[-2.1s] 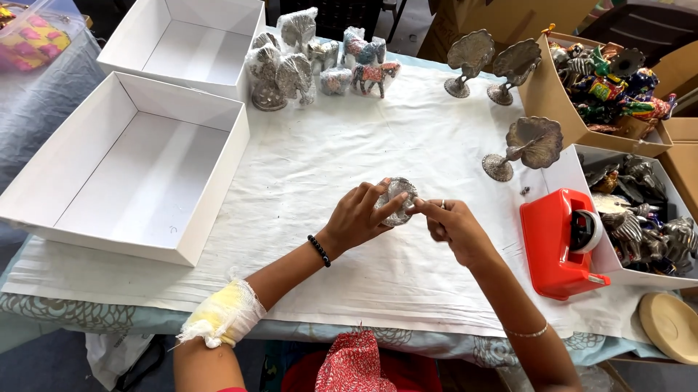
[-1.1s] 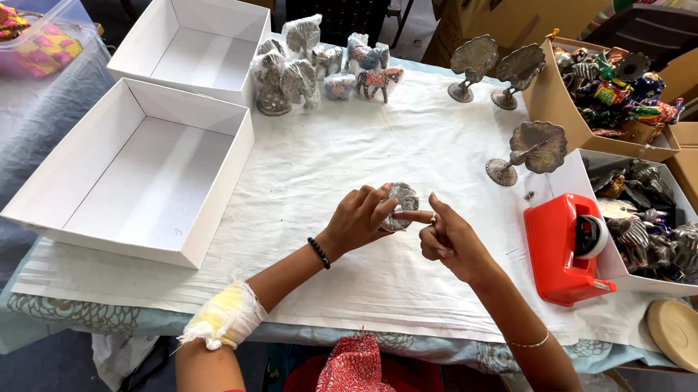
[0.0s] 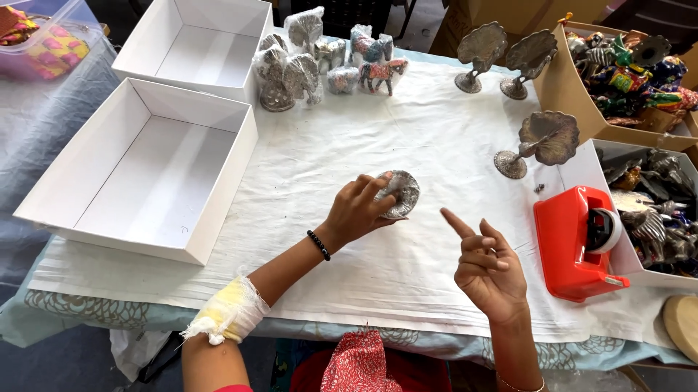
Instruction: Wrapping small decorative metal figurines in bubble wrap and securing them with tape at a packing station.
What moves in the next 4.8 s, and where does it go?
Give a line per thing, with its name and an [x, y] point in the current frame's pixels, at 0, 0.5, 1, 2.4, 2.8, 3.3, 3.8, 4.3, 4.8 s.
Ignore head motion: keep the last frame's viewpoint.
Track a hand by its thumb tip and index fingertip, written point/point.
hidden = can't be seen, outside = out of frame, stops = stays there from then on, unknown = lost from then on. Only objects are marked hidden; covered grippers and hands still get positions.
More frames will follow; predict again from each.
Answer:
small bubble-wrapped silver figurine with round base: [397, 194] [400, 187] [395, 180] [460, 31] [433, 44] [444, 40] [486, 26] stops
left hand: [401, 218]/[390, 201] [403, 214]/[399, 190] [394, 205]/[366, 149] [441, 45]/[442, 20] [418, 53]/[415, 31] [428, 42]/[423, 26] [591, 102]/[586, 102] [655, 184]/[629, 152] [653, 184]/[659, 167]
right hand: [484, 224]/[442, 213] [479, 220]/[466, 204] [399, 202]/[417, 140] [407, 159]/[395, 155] [412, 157]/[401, 155] [415, 155]/[403, 153] [407, 168]/[400, 159] [400, 176]/[393, 174] unknown

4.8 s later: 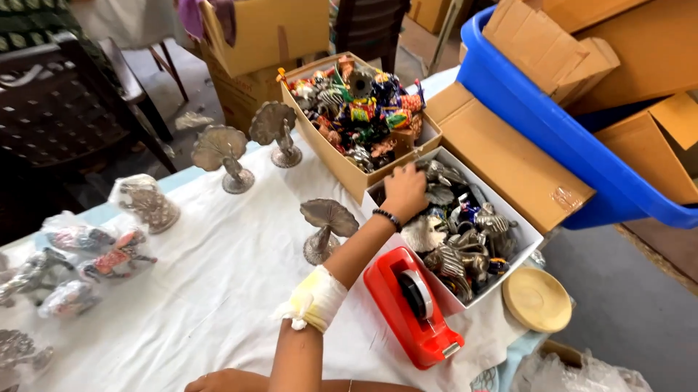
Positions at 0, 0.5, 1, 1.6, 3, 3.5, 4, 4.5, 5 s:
copper-coloured idol on rectangular base: [404, 139] [404, 139] [404, 139] [404, 139] [404, 139] [404, 139] [404, 139] [406, 145] [414, 149]
left hand: [426, 197]/[420, 179] [444, 207]/[445, 203] [364, 161]/[352, 141] [355, 137]/[354, 131] [328, 140]/[318, 132] [334, 111]/[327, 114] [351, 140]/[345, 123] [406, 154]/[403, 139] [392, 153]/[399, 141]

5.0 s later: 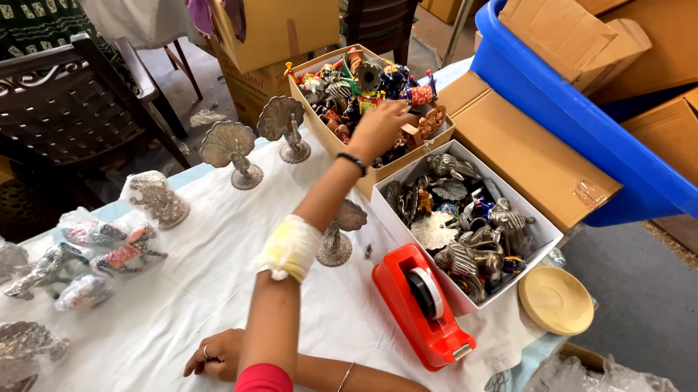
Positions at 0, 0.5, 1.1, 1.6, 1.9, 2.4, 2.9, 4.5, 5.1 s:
copper-coloured idol on rectangular base: [422, 126] [400, 97] [220, 303] [193, 382] [196, 374] [195, 365] [204, 378] hidden hidden
left hand: [401, 132]/[408, 120] [380, 104]/[381, 98] [210, 316]/[200, 301] [103, 362]/[133, 324] [96, 371]/[133, 323] [99, 374]/[134, 322] [102, 379]/[136, 324] [270, 327]/[264, 319] outside
right hand: [211, 365]/[188, 375] [218, 359]/[206, 364] [244, 287]/[214, 288] outside/[164, 372] outside/[163, 363] outside/[162, 374] outside/[168, 372] outside/[634, 371] outside

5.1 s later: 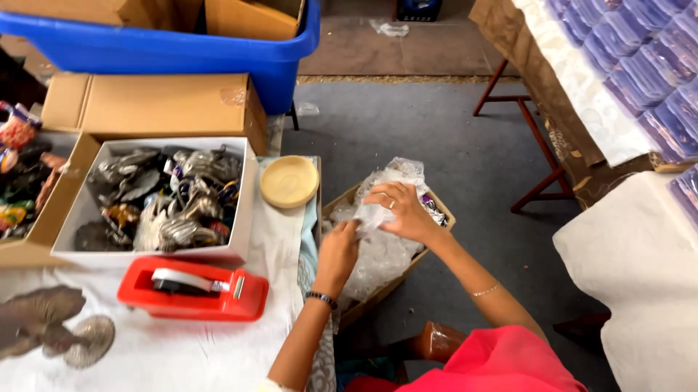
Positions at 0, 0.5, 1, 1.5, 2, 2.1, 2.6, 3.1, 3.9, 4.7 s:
clear bubble wrap sheet: [371, 215] [345, 217] [240, 251] outside outside outside outside outside outside outside
left hand: [357, 239]/[359, 221] [333, 229]/[337, 217] [170, 301]/[178, 295] outside outside outside outside outside outside outside
right hand: [379, 231]/[368, 206] [365, 253]/[361, 203] [357, 242]/[347, 205] [285, 255]/[255, 230] outside outside outside outside outside outside

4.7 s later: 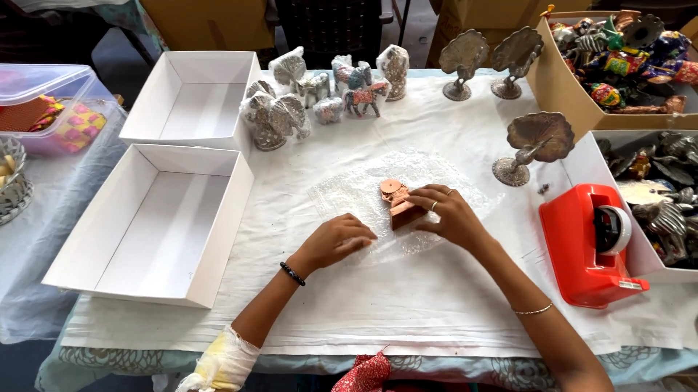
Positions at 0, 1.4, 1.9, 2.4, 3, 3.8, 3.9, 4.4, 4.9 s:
copper-coloured idol on rectangular base: [401, 204] [402, 210] [487, 176] [473, 170] stops
clear bubble wrap sheet: [398, 205] [403, 213] [408, 227] [390, 236] [390, 236] [390, 236] [390, 236] [376, 239] [417, 228]
silver peacock figurine with fan tail: [534, 145] [534, 145] [534, 145] [546, 147] [382, 198] [388, 199] [393, 195] stops
left hand: [369, 244]/[374, 240] [354, 259]/[383, 266] [334, 263]/[359, 269] [317, 266]/[364, 256] [343, 218]/[371, 210] [358, 224]/[364, 220] [354, 222]/[356, 217] [341, 223]/[312, 236] [387, 185]/[373, 172]
right hand: [413, 228]/[407, 198] [422, 211]/[418, 205] [495, 181]/[498, 181] [528, 158]/[550, 150] [410, 208]/[398, 190] [410, 191]/[405, 199] [417, 187]/[413, 194] stops

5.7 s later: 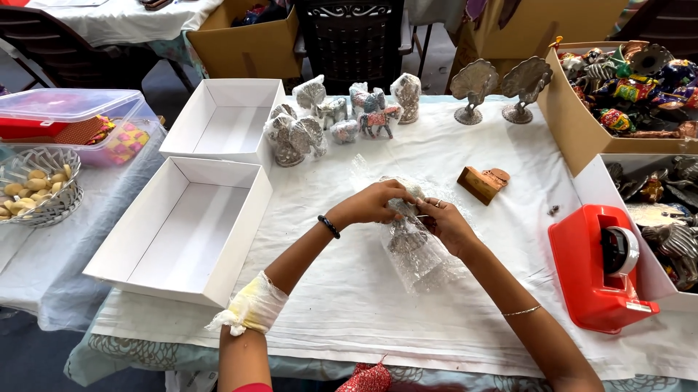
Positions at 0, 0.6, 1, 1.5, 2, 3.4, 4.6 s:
clear bubble wrap sheet: [414, 234] [405, 234] [393, 232] [399, 255] [389, 237] [408, 223] [405, 226]
silver peacock figurine with fan tail: [407, 216] [406, 215] [407, 214] [389, 219] [402, 230] [400, 225] [408, 225]
left hand: [400, 220]/[416, 203] [406, 217]/[414, 218] [410, 222]/[411, 215] [403, 229]/[410, 192] [414, 217]/[404, 195] [407, 233]/[402, 196] [404, 223]/[404, 213]
right hand: [420, 200]/[415, 204] [421, 198]/[416, 204] [425, 196]/[407, 200] [413, 220]/[406, 210] [419, 219]/[412, 207] [410, 189]/[411, 177] [430, 220]/[425, 218]

